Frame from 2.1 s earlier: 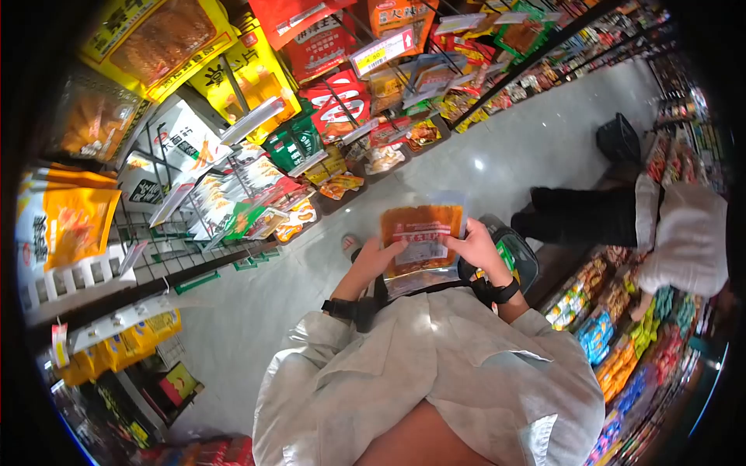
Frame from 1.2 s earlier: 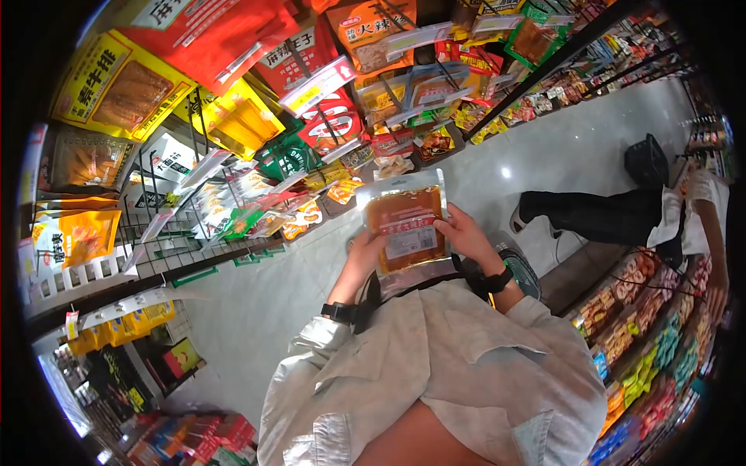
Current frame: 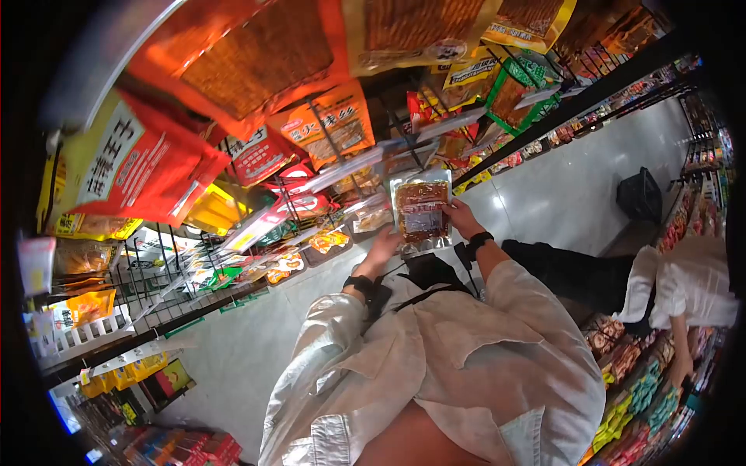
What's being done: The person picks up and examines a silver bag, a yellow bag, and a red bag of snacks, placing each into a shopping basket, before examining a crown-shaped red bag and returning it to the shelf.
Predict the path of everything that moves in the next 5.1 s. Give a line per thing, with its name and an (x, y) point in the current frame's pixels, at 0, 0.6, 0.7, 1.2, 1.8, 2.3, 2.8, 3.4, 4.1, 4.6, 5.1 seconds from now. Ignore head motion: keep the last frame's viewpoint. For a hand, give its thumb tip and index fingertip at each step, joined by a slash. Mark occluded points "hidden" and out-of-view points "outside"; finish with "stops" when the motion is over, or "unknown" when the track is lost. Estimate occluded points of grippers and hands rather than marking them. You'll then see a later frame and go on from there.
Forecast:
silver snack bag with red and white label: (422, 211) (426, 189) (428, 187) (417, 181) (403, 159) stops
clear snack bag with yellow label: hidden hidden hidden hidden hidden hidden hidden (434, 374) (434, 374) (441, 352) (447, 363)
left hand: (403, 236)/(396, 226) (417, 213)/(411, 207) (417, 211)/(411, 203) (417, 210)/(400, 200) (321, 291)/(326, 287) (324, 335)/(328, 334) (315, 350)/(318, 346) (311, 378)/(314, 374) (315, 391)/(317, 390) (350, 405)/(351, 404) (353, 402)/(354, 400)
right hand: (441, 205)/(439, 201) (444, 184)/(440, 183) (444, 180)/(440, 180) (437, 173)/(437, 172) (477, 243)/(472, 245) (449, 305)/(448, 302) (448, 357)/(444, 359) (433, 382)/(431, 384) (422, 406)/(422, 405) (437, 362)/(436, 361) (445, 371)/(445, 369)

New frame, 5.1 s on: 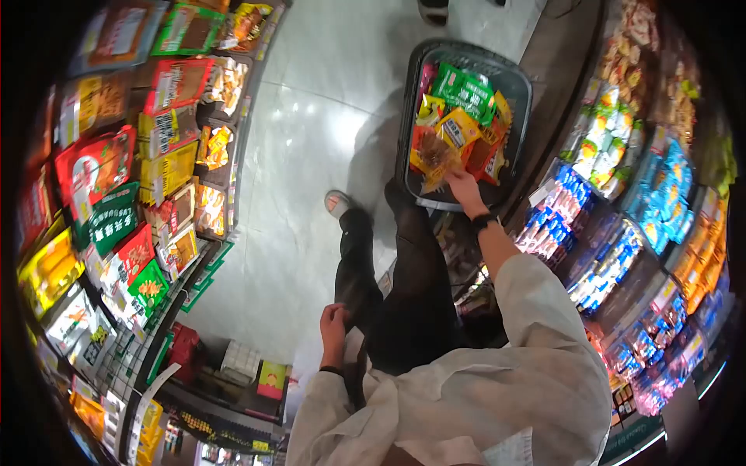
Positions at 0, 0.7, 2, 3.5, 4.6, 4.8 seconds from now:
clear snack bag with yellow label: (436, 157) (280, 433) (164, 366) (65, 248) (73, 203) (71, 212)
left hand: (341, 309)/(343, 305) (249, 427)/(223, 425) (193, 423)/(186, 409) (76, 334)/(62, 306) (63, 263)/(66, 245) (71, 267)/(75, 249)
right hand: (446, 172)/(449, 170) outside (203, 412)/(189, 384) (89, 309)/(76, 271) (78, 250)/(71, 233) (68, 267)/(61, 253)

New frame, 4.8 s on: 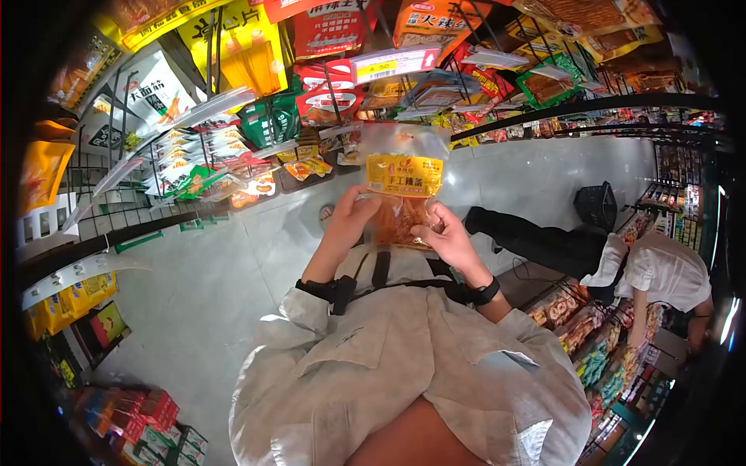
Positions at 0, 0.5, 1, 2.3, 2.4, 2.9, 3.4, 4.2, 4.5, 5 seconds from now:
clear snack bag with yellow label: (402, 186) (417, 167) (441, 202) (398, 172) (396, 171) (398, 170) (413, 167) (472, 143) (473, 141) (467, 142)
left hand: (377, 202)/(376, 193) (411, 219)/(405, 188) (457, 245)/(444, 224) (397, 219)/(392, 199) (393, 217)/(388, 197) (392, 211)/(388, 193) (424, 208)/(415, 194) (475, 175)/(467, 163) (477, 172)/(468, 160) (470, 178)/(458, 165)
right hand: (414, 230)/(417, 218) (446, 217)/(441, 192) (482, 235)/(474, 225) (446, 211)/(438, 204) (444, 211)/(436, 205) (441, 212)/(433, 206) (454, 171)/(442, 170) (502, 151)/(490, 152) (504, 155)/(492, 151) (501, 171)/(491, 153)

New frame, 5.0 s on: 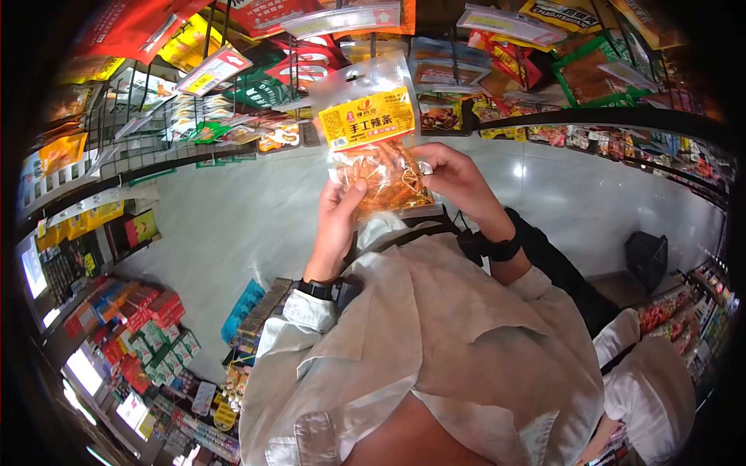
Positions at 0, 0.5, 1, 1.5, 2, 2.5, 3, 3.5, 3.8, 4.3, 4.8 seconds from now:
clear snack bag with yellow label: (373, 134) (324, 144) (294, 174) (312, 189) (362, 259) (377, 285) (355, 304) (338, 296) (338, 297) (330, 293) (330, 290)
left hand: (361, 182)/(363, 162) (310, 194)/(313, 176) (277, 210)/(288, 193) (294, 241)/(304, 209) (347, 309)/(349, 276) (351, 329)/(357, 298) (319, 327)/(332, 313) (306, 322)/(324, 308) stops
right hand: (424, 180)/(412, 153) (368, 204)/(362, 175) (316, 234)/(313, 211) (339, 252)/(340, 235) (395, 289)/(391, 278) (399, 324)/(398, 305) (366, 340)/(363, 324) (365, 337)/(357, 315) (366, 338)/(356, 317) (362, 334)/(352, 315) (359, 332)/(350, 311)

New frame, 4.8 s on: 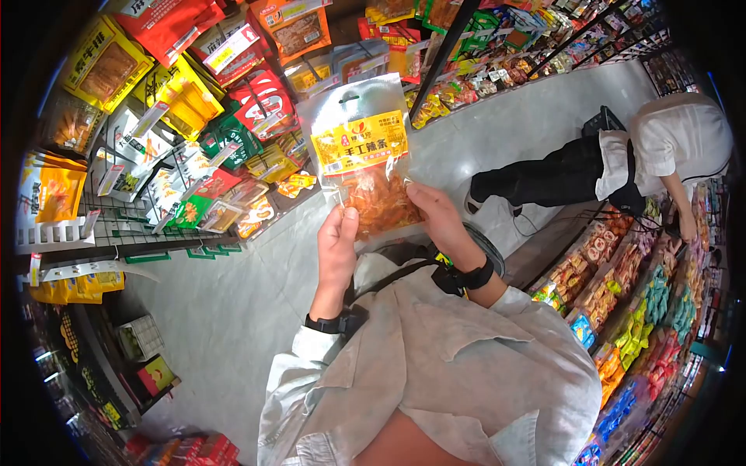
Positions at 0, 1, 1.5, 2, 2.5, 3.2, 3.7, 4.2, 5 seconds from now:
clear snack bag with yellow label: (364, 157) (400, 168) (412, 176) (356, 215) (351, 159) (320, 131) (319, 117) (322, 105) (314, 86)
left hand: (353, 210)/(365, 201) (378, 245)/(368, 210) (390, 262)/(382, 222) (328, 219)/(327, 210) (338, 163)/(341, 169) (309, 129)/(312, 130) (304, 116)/(308, 117) (305, 105)/(308, 106) (300, 231)/(304, 234)
right hand: (411, 188)/(392, 188) (417, 183)/(396, 181) (406, 206)/(396, 200) (384, 219)/(377, 218) (435, 157)/(429, 158) (450, 106)/(445, 108) (434, 75)/(428, 78) (447, 70)/(442, 73) (462, 180)/(459, 183)

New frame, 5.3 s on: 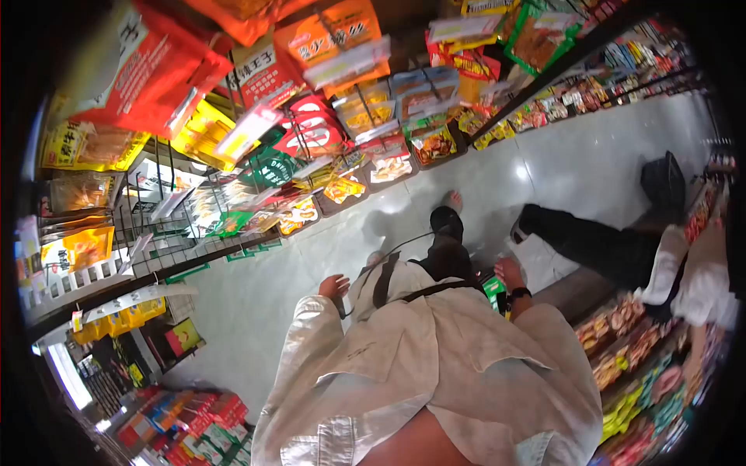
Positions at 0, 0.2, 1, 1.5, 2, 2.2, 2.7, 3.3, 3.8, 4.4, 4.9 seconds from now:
yellow Chaojishuang snack bag: hidden hidden (476, 316) (471, 314) (481, 332) (473, 336) (380, 359) (313, 333) (310, 329) (361, 374) (332, 384)
left hand: (335, 275)/(340, 273) (317, 274)/(321, 271) (313, 345)/(314, 344) (312, 338)/(313, 338) (335, 332)/(336, 329) (351, 334)/(353, 328) (354, 376)/(354, 357) (287, 352)/(289, 338) (287, 355)/(289, 334) (348, 396)/(346, 373) (318, 401)/(320, 387)
right hand: (498, 262)/(495, 264) (465, 292)/(462, 291) (447, 334)/(444, 335) (446, 306)/(448, 305) (474, 338)/(477, 334) (472, 346)/(474, 341) (402, 374)/(415, 365) (313, 352)/(312, 342) (307, 354)/(306, 339) (374, 380)/(372, 369) (337, 394)/(337, 385)

